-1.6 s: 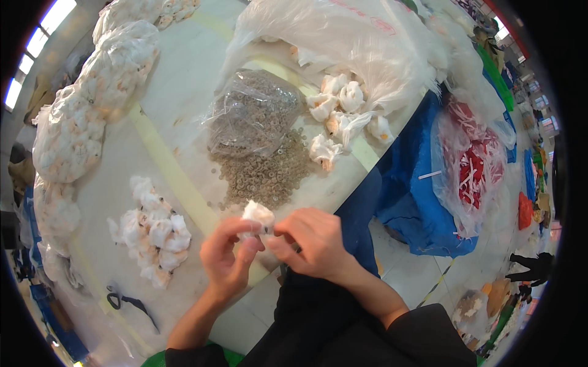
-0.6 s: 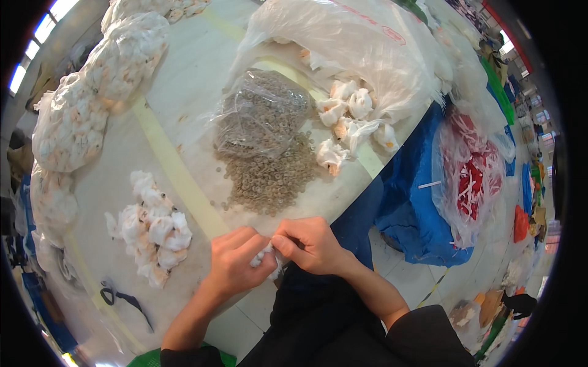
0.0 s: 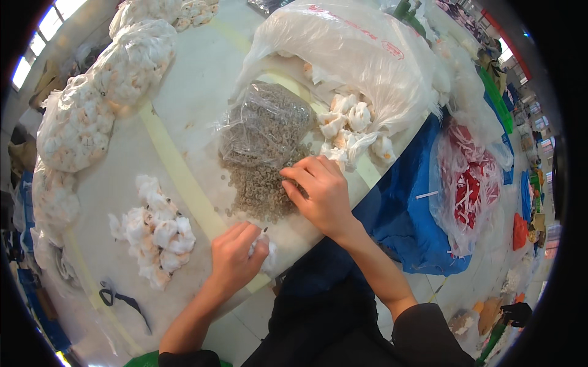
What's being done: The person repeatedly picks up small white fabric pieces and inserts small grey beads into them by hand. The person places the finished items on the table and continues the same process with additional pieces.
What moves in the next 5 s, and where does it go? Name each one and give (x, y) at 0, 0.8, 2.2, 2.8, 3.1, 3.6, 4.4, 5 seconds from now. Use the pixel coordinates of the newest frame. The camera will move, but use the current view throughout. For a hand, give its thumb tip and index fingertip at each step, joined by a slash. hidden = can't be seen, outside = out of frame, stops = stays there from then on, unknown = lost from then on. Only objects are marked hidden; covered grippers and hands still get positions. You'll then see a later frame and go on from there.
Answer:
small white fabric piece: (264, 250) (260, 240) (259, 242) (262, 245) (267, 244) (271, 247) (254, 223) (251, 228)
small grey ring bead: hidden (274, 177) (265, 223) (267, 232) (269, 233) hidden hidden hidden
left hand: (262, 239)/(256, 240) (262, 235)/(255, 236) (261, 234)/(253, 236) (263, 241)/(260, 238) (262, 241)/(259, 240) (263, 244)/(263, 243) (252, 233)/(247, 213) (256, 233)/(249, 212)
right hand: (288, 183)/(288, 174) (277, 179)/(279, 175) (274, 227)/(271, 220) (272, 234)/(277, 227) (274, 235)/(281, 231) (276, 240)/(283, 234) (266, 234)/(269, 225) (269, 236)/(270, 228)

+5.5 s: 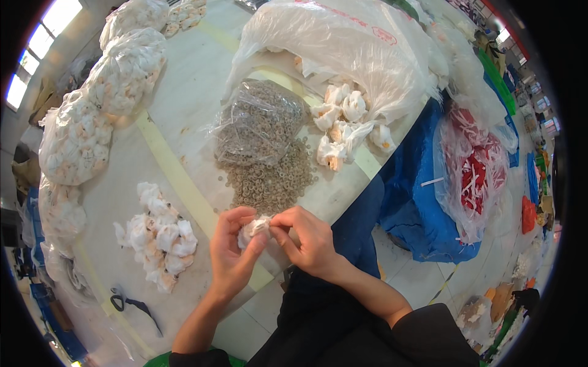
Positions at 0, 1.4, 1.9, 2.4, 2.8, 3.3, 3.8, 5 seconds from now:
small white fabric piece: (254, 229) (250, 229) (247, 232) (250, 228) (263, 248) (262, 248) (247, 234) (253, 238)
small grey ring bead: hidden hidden hidden hidden hidden hidden (270, 175) (256, 224)
left hand: (263, 235)/(249, 210) (251, 226)/(250, 218) (245, 226)/(243, 217) (251, 230)/(249, 218) (269, 240)/(269, 235) (262, 242)/(264, 244) (246, 229)/(248, 231) (253, 233)/(256, 231)
right hand: (272, 230)/(274, 220) (264, 233)/(261, 214) (262, 235)/(256, 217) (261, 233)/(268, 225) (268, 238)/(271, 232) (275, 231)/(278, 227) (273, 180)/(274, 175) (262, 227)/(261, 219)

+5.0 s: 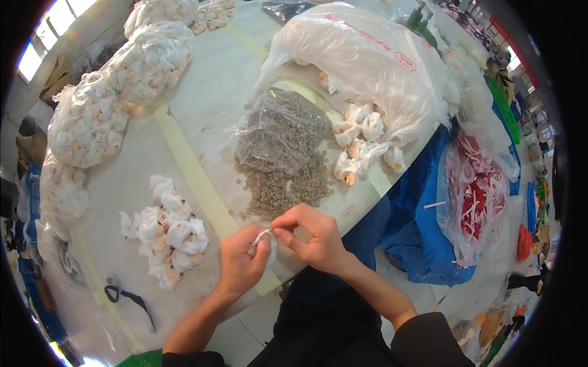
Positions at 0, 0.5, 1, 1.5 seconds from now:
right hand: (277, 232)/(277, 224) (275, 240)/(280, 232) (259, 233)/(264, 228) (268, 243)/(271, 237)

